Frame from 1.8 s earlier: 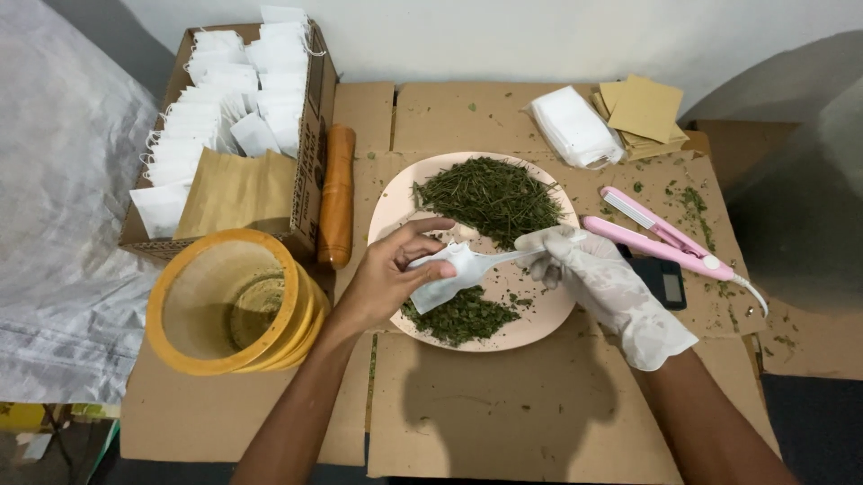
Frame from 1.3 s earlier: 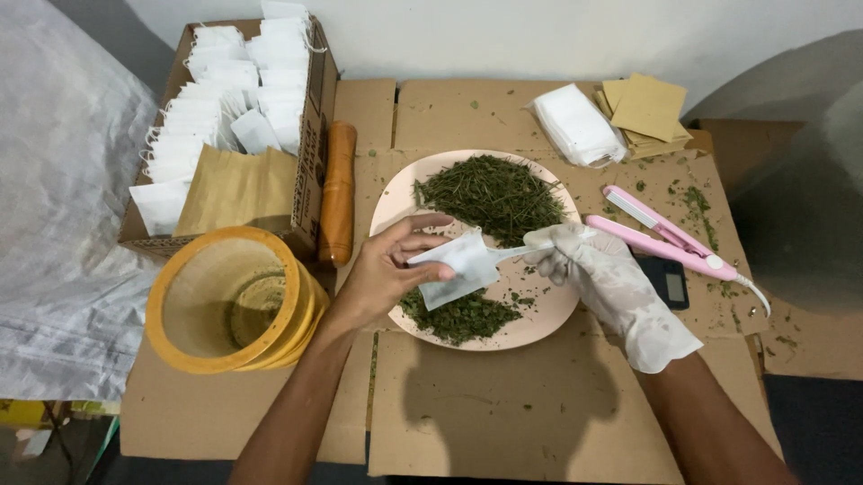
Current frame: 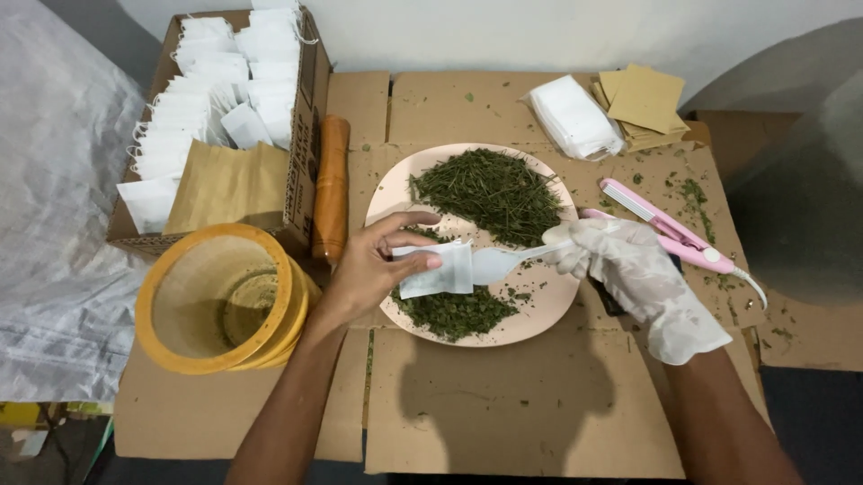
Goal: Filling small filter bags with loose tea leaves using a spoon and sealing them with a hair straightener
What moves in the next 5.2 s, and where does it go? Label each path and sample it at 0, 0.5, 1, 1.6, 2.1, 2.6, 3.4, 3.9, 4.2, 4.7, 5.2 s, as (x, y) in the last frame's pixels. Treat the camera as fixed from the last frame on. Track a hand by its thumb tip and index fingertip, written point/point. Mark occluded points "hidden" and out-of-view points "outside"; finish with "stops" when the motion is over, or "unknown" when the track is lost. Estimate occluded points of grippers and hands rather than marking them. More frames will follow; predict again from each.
white filter bag with tea: (434, 269) (438, 270) (439, 271) (446, 273) (443, 256) (443, 238) (468, 240) (476, 244) (472, 245) (472, 248) (457, 238)
white plastic spoon: (529, 253) (530, 253) (530, 253) (518, 259) (541, 264) (542, 284) stops
left hand: (435, 267)/(434, 216) (441, 266)/(438, 218) (442, 264)/(439, 215) (448, 267)/(449, 218) (440, 253)/(434, 208) (429, 236)/(424, 213) (441, 244)/(441, 242) (453, 259)/(446, 252) (456, 261)/(448, 260) (454, 269)/(447, 262) (447, 253)/(441, 252)
right hand: (573, 231)/(567, 225) (575, 234)/(568, 230) (569, 235)/(558, 231) (551, 242)/(533, 241) (571, 257)/(568, 247) (569, 265)/(573, 235) (473, 277)/(478, 258) (469, 275)/(467, 263) (458, 278)/(460, 258) (450, 274)/(453, 255) (627, 281)/(659, 260)

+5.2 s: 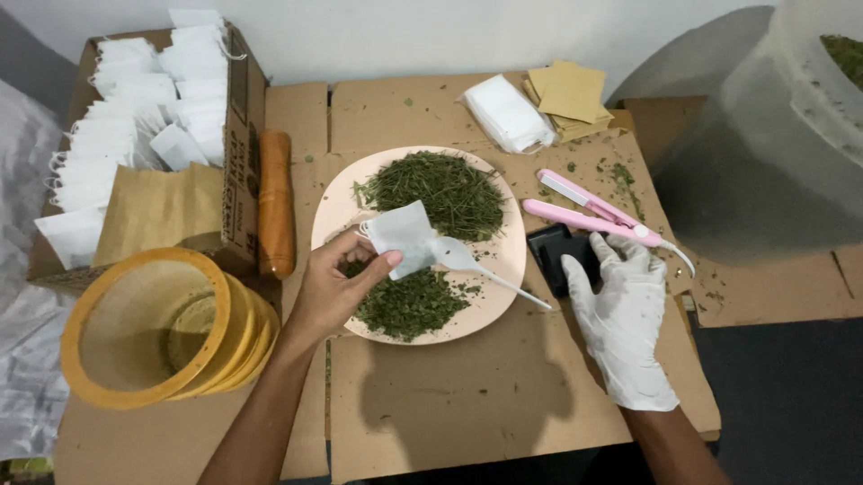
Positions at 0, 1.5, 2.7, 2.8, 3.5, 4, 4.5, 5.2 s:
white filter bag with tea: (402, 238) (401, 235) (400, 235) (399, 233) (422, 252) (440, 248) (436, 260) (431, 251)
small black digital scale: (577, 260) (579, 261) (559, 265) (559, 264) (573, 263) stops
left hand: (394, 254)/(388, 255) (393, 249)/(385, 253) (390, 247)/(382, 249) (390, 249)/(382, 249) (404, 262)/(402, 259) (409, 259)/(412, 254) (408, 278)/(409, 270) (407, 273)/(409, 269)
right hand: (571, 263)/(597, 240) (542, 276)/(594, 207) (540, 243)/(537, 240) (544, 242)/(542, 238) (401, 280)/(404, 252) (421, 264)/(435, 258) (427, 273)/(435, 251) (594, 268)/(530, 207)

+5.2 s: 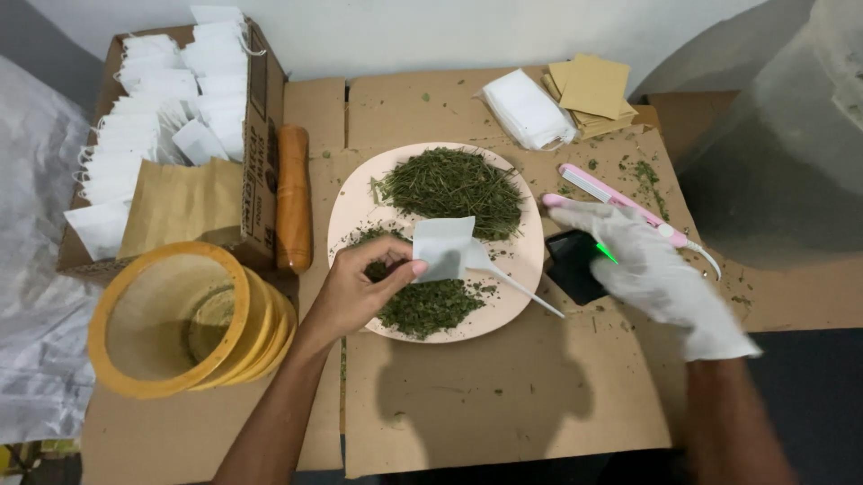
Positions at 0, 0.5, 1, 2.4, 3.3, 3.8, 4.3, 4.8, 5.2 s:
white filter bag with tea: (442, 249) (437, 245) (436, 245) (440, 244) (449, 262) (443, 272) (600, 224) (598, 229) (596, 230)
left hand: (419, 271)/(420, 267) (414, 267)/(414, 259) (414, 263)/(414, 260) (417, 262)/(427, 256) (422, 273)/(431, 272) (417, 259)/(427, 257) (401, 247)/(414, 237) (413, 250)/(419, 235) (418, 253)/(421, 237)
right hand: (610, 267)/(544, 205) (606, 299)/(566, 244) (566, 251)/(565, 208) (451, 269)/(462, 193) (457, 234)/(458, 220) (444, 271)/(443, 241) (620, 211)/(622, 208) (638, 211)/(653, 218) (622, 218)/(642, 229)

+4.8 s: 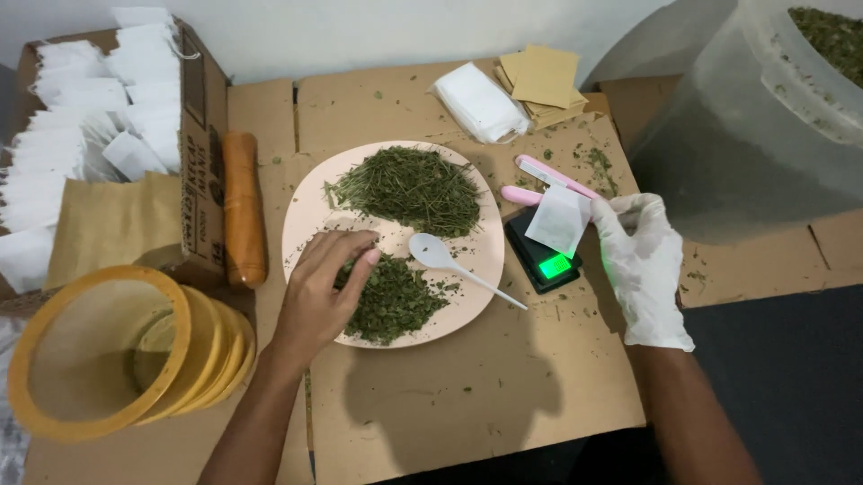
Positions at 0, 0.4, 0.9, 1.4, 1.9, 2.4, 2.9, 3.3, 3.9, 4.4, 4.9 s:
white filter bag with tea: (560, 220) (558, 220) (552, 180) (181, 127) (130, 78) (142, 61) (126, 94) (143, 111) (163, 140) (186, 132) (186, 132)
left hand: (374, 253)/(379, 237) (379, 256)/(381, 240) (371, 253)/(370, 227) (202, 135)/(220, 125) (107, 129)/(133, 130) (187, 131)/(180, 123) (178, 139)/(125, 122) (93, 99)/(130, 84) (141, 152)/(148, 126) (107, 117)/(114, 91) (394, 218)/(397, 182)
right hand: (597, 199)/(612, 206) (583, 207)/(602, 216) (568, 180)/(590, 142) (182, 113)/(173, 123) (134, 70)/(152, 82) (184, 65)/(181, 58) (120, 63)/(152, 78) (153, 102)/(155, 105) (153, 119)/(158, 116) (211, 105)/(212, 90) (384, 188)/(377, 148)

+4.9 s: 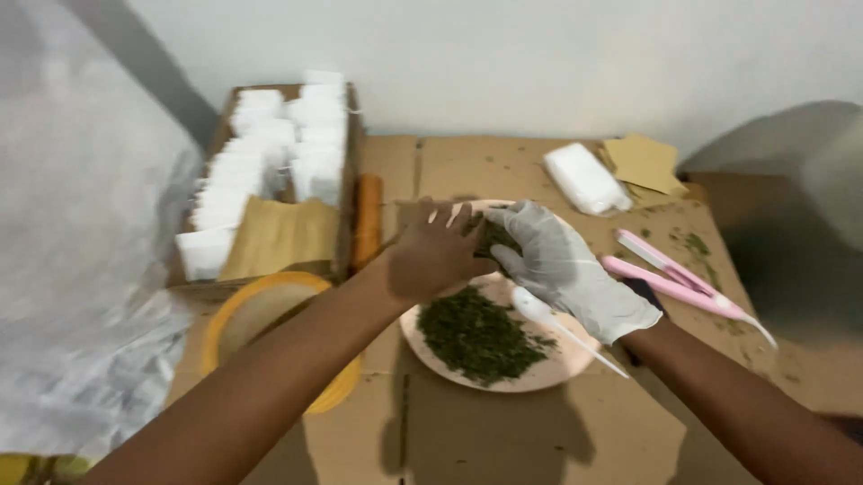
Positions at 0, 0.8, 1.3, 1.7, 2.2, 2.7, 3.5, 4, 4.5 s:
plastic pack of white filter bags: (587, 179) (576, 171) (575, 178) (578, 181) (567, 184) (575, 195) (581, 200) stops
empty white filter bag: hidden hidden hidden hidden hidden (635, 210) (514, 309) (525, 313) (513, 297)
left hand: (490, 279)/(490, 247) (560, 215)/(559, 193) (572, 185)/(573, 175) (577, 209)/(581, 194) (572, 217)/(570, 208) (589, 232)/(585, 174) (512, 306)/(507, 299) (508, 307)/(514, 301) (528, 301)/(515, 280)
right hand: (485, 251)/(482, 216) (603, 224)/(589, 205) (588, 214)/(578, 175) (581, 227)/(583, 214) (590, 208)/(585, 210) (671, 192)/(667, 193) (538, 326)/(533, 307) (566, 297)/(553, 289) (537, 332)/(535, 303)

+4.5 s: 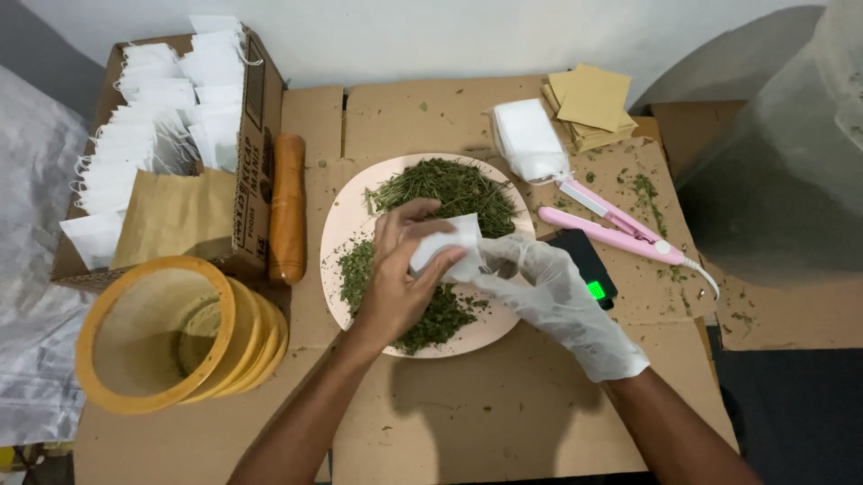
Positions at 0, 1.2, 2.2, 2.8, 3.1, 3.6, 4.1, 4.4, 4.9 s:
white plastic spoon: hidden hidden hidden hidden hidden hidden (488, 288) (482, 271) (491, 261)
empty white filter bag: (448, 247) (461, 267) (473, 265) (481, 276) (475, 274) (469, 272) (405, 226) (385, 233) (387, 249)
left hand: (460, 251)/(451, 229) (463, 264)/(473, 256) (469, 260)/(478, 250) (472, 271)/(486, 262) (469, 267)/(481, 250) (484, 301)/(484, 249) (433, 241)/(414, 195) (405, 248)/(395, 202) (407, 270)/(399, 219)
right hand: (473, 282)/(473, 253) (467, 282)/(460, 259) (474, 296)/(464, 274) (471, 295)/(458, 271) (471, 295)/(455, 269) (471, 295)/(452, 267) (489, 302)/(496, 288) (479, 289)/(486, 277) (545, 327)/(477, 249)

